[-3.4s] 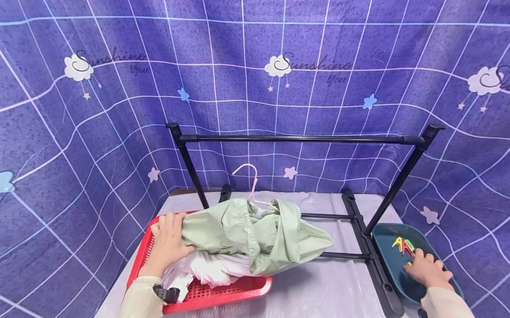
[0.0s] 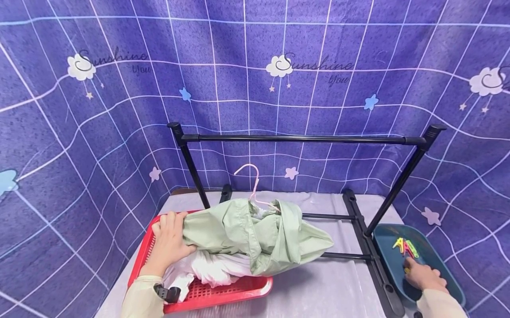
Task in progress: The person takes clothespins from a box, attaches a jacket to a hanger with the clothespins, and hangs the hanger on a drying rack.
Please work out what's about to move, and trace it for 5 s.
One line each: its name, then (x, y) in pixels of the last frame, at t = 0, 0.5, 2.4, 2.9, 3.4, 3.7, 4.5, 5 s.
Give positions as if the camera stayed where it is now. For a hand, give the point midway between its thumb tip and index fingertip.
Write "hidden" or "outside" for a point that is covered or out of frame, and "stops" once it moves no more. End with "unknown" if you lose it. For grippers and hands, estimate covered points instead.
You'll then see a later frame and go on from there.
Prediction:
yellow clothespin: hidden hidden hidden (403, 251) (401, 249) (399, 246) (390, 239) (379, 234)

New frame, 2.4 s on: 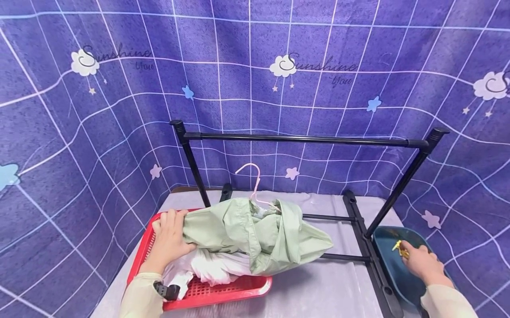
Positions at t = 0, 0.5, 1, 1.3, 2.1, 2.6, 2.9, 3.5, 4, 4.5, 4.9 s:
yellow clothespin: hidden (403, 253) (401, 251) (399, 249) (390, 240) (379, 236) (372, 234) (364, 231) (358, 229) (353, 227) (350, 226)

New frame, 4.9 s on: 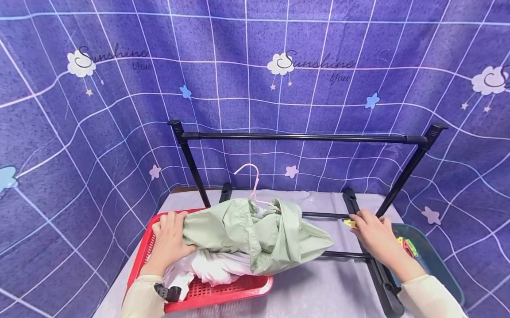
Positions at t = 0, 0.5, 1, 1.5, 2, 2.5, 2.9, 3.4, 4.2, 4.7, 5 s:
yellow clothespin: (350, 223) (348, 223) (345, 225) (343, 226) (341, 225) (337, 224) (335, 223) (330, 221) (320, 218) (313, 218) (309, 219)
right hand: (345, 223) (342, 223) (337, 225) (337, 225) (335, 225) (332, 223) (331, 222) (329, 223) (319, 222) (313, 222) (310, 223)

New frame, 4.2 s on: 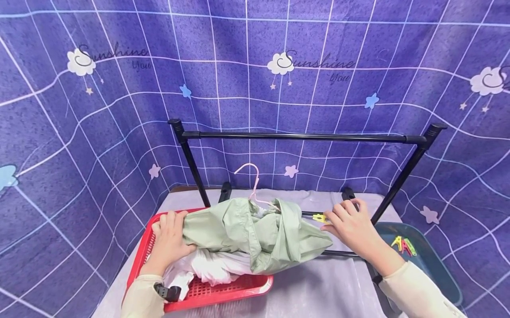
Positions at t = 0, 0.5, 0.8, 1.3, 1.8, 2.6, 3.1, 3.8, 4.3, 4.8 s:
yellow clothespin: (320, 217) (312, 217) (308, 218) (304, 219) (296, 219) (282, 219) (276, 218) (270, 215) (266, 213) (259, 211)
right hand: (319, 221) (313, 221) (310, 222) (304, 222) (296, 223) (284, 225) (278, 226) (270, 220) (267, 219) (260, 217)

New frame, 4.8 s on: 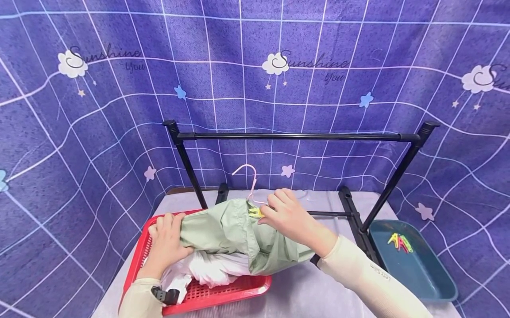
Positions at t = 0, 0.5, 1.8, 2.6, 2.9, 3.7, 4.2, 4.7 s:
yellow clothespin: (256, 212) (250, 215) (233, 218) (222, 219) (220, 217) (215, 214) (212, 214) (209, 213)
right hand: (257, 218) (250, 220) (234, 223) (223, 223) (221, 222) (215, 218) (212, 218) (209, 217)

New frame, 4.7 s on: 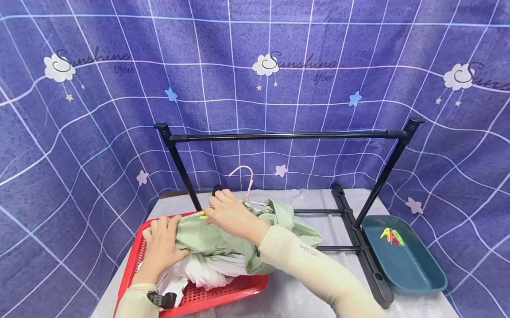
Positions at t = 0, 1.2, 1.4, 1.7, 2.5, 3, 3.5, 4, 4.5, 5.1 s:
right hand: (203, 218) (197, 217) (197, 217) (197, 218) (195, 217) (192, 217) (193, 217) (193, 217) (190, 220) (188, 221)

